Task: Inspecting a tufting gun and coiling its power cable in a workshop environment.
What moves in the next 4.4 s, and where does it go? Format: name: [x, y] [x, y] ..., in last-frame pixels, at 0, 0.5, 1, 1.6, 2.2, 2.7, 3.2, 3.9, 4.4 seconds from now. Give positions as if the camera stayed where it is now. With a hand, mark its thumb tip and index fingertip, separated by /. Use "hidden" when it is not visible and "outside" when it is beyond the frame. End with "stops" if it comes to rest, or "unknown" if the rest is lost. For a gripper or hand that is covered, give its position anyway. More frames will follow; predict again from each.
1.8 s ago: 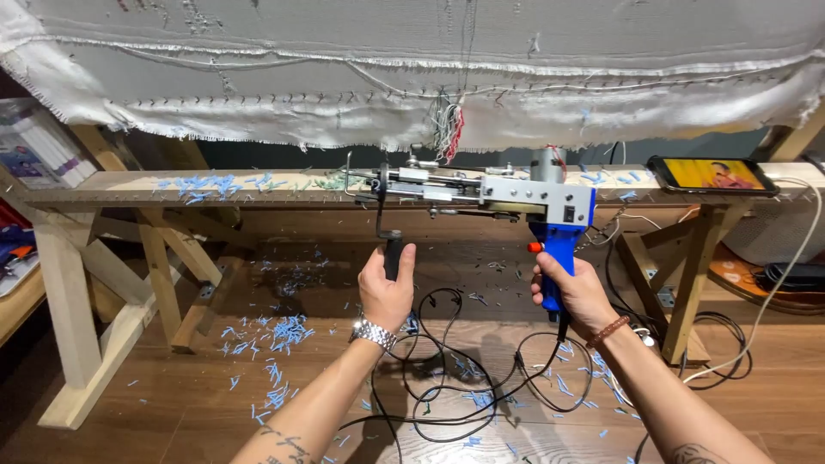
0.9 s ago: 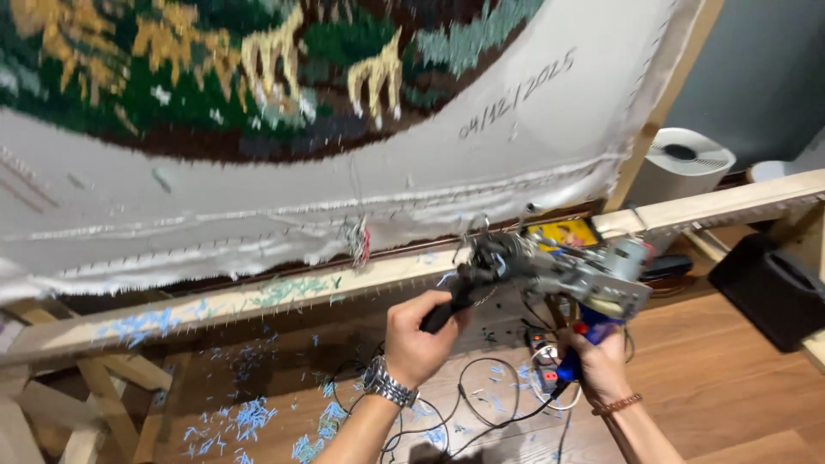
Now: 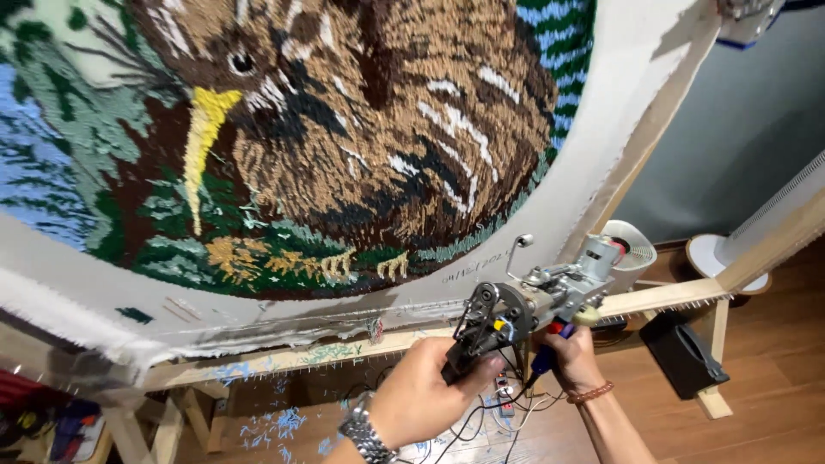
tufting gun with blue handle: [541, 303] [471, 296] [448, 338] [414, 343] [457, 343] [472, 353] [465, 366] [452, 375] [445, 387]
small black cleaning brush: [571, 311] [571, 311] [571, 311] [571, 311] [571, 311] [571, 311] [574, 305] [505, 361] [457, 392]
left hand: [502, 359]/[471, 381] [473, 342]/[469, 365] [451, 375]/[444, 411] [398, 383]/[395, 409] [447, 380]/[439, 405] [460, 384]/[446, 404] [453, 393]/[433, 411] [447, 400]/[431, 421] [444, 407]/[438, 427]
right hand: [540, 333]/[545, 319] [503, 313]/[503, 305] [468, 338]/[468, 341] [467, 349]/[467, 358] [556, 330]/[552, 330] [582, 315]/[585, 314] [580, 310]/[583, 311] [513, 345]/[506, 343] [453, 389]/[450, 381]

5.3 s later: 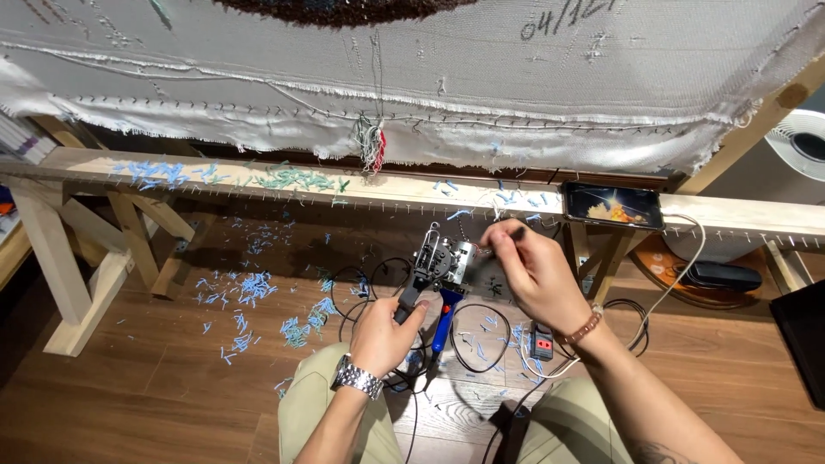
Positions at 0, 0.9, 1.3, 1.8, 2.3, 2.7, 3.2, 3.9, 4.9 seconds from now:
tufting gun with blue handle: [442, 266] [434, 270] [429, 271] [428, 275] [423, 277] [420, 278] [420, 270] [421, 262] [407, 267]
small black cleaning brush: [496, 242] [457, 289] [447, 287] [457, 276] [464, 259] [467, 240] [451, 247] [410, 297] [420, 275]
left hand: [421, 308]/[410, 337] [408, 308]/[395, 327] [400, 305]/[388, 317] [401, 303]/[389, 319] [396, 304]/[382, 321] [389, 308]/[374, 322] [382, 310]/[373, 315] [389, 300]/[379, 317] [385, 305]/[374, 323]
right hand: [493, 237]/[479, 247] [448, 289]/[436, 286] [445, 289]/[431, 281] [458, 277]/[450, 278] [460, 259]/[450, 258] [470, 231]/[458, 239] [480, 246]/[459, 247] [405, 301]/[399, 293] [415, 276]/[405, 271]

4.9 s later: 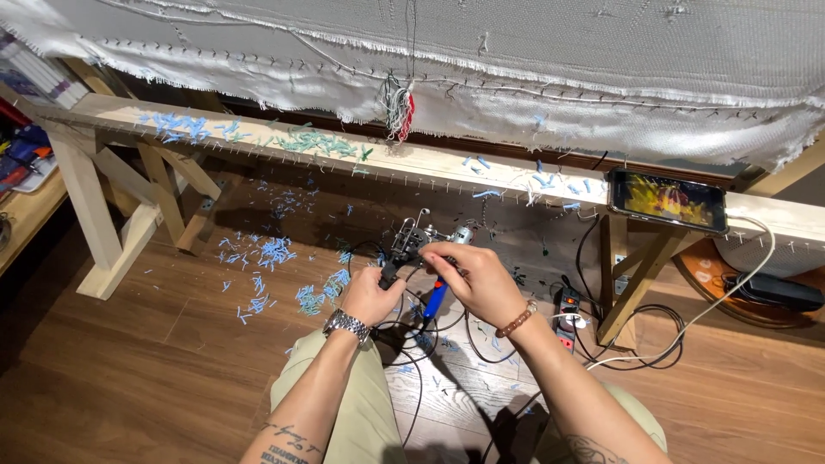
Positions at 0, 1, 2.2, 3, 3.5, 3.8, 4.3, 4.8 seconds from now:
tufting gun with blue handle: [425, 247] [436, 272] [436, 283] [439, 270] [428, 253] [422, 248] [437, 251] [444, 255]
small black cleaning brush: [436, 258] [456, 227] [447, 252] [492, 223] [465, 255] [446, 254] [540, 261] [536, 274]
left hand: [399, 285]/[386, 302] [409, 296]/[393, 311] [402, 303]/[392, 308] [400, 298]/[385, 313] [390, 290]/[378, 307] [389, 289]/[377, 304] [384, 290]/[369, 304] [380, 282]/[363, 302]
right hand: [432, 258]/[421, 252] [453, 215]/[451, 236] [447, 246]/[449, 250] [504, 213]/[492, 216] [466, 255]/[458, 251] [447, 259]/[437, 258] [506, 257]/[519, 258] [499, 290]/[510, 253]

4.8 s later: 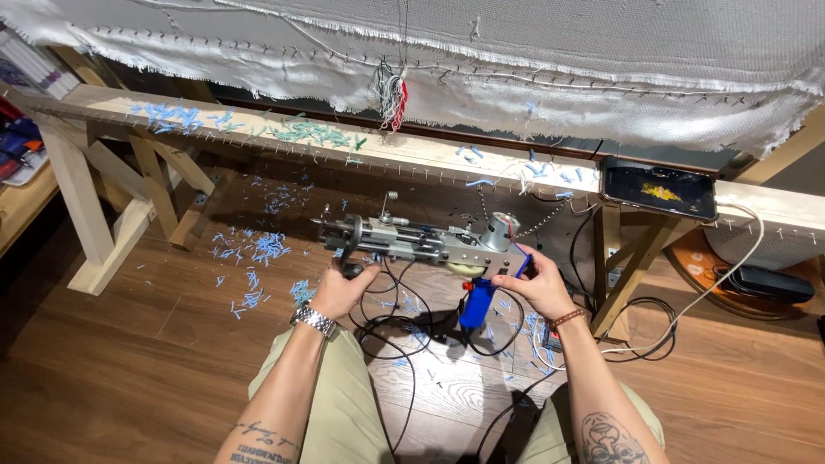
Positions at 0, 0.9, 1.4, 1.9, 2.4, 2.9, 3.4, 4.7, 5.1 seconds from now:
tufting gun with blue handle: [438, 247] [427, 267] [427, 270] [428, 298] [436, 292] [439, 294] [443, 297] [444, 296] [435, 292]
small black cleaning brush: [530, 267] [498, 251] [476, 239] [405, 229] [407, 231] [408, 221] [411, 215] [482, 231] [694, 210]
left hand: [374, 275]/[357, 294] [361, 259]/[349, 268] [364, 261]/[360, 273] [368, 278]/[371, 273] [371, 273]/[376, 263] [379, 274]/[374, 279] stops
right hand: [493, 282]/[504, 246] [498, 321]/[500, 284] [490, 235]/[478, 231] [413, 225]/[396, 230] [414, 223]/[398, 230] [421, 209]/[406, 211] [426, 201]/[409, 210] [471, 231]/[463, 241] [697, 217]/[697, 205]

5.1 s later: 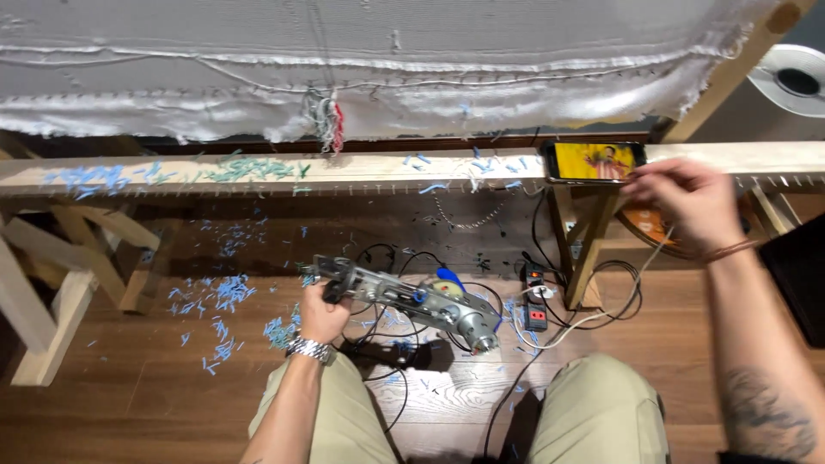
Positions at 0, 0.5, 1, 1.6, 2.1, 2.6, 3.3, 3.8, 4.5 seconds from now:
tufting gun with blue handle: [412, 300] [385, 282] [371, 275] [362, 271] [285, 298] [18, 273] hidden hidden hidden
small black cleaning brush: [632, 178] [697, 156] stops
left hand: [352, 293]/[349, 305] [317, 297]/[315, 310] [306, 292]/[302, 297] [302, 309]/[300, 310] [214, 346]/[217, 356] outside unknown
right hand: [637, 181]/[634, 169] [707, 161]/[698, 153] unknown

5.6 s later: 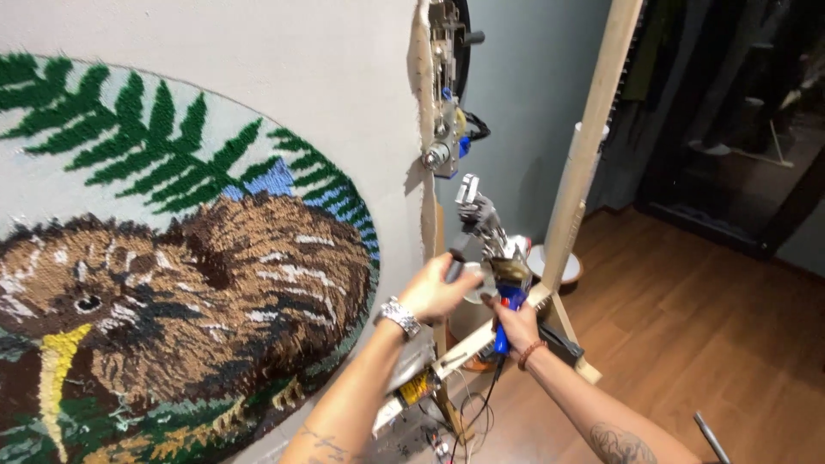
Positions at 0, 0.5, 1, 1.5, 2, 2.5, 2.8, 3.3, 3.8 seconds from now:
tufting gun with blue handle: [496, 245] [515, 236] [569, 223] [415, 230] [463, 257] [477, 274] [508, 283] [544, 311] [517, 328]
black power cable: [477, 410] [477, 410] [549, 410] outside [611, 446] [612, 392] stops
left hand: [478, 274]/[464, 278] [453, 280]/[449, 297] [478, 272]/[487, 274] [405, 258]/[411, 265] [425, 306]/[438, 320] [428, 326]/[434, 336] [461, 323]/[466, 332] [515, 345]/[512, 355] [494, 361]/[491, 367]
right hand: [483, 295]/[498, 303] [548, 276]/[586, 249] [592, 326]/[597, 327] [753, 422]/[756, 421] [675, 248]/[688, 276] [635, 301]/[641, 303] [571, 305]/[559, 285] [568, 336]/[572, 326] [536, 349]/[542, 347]

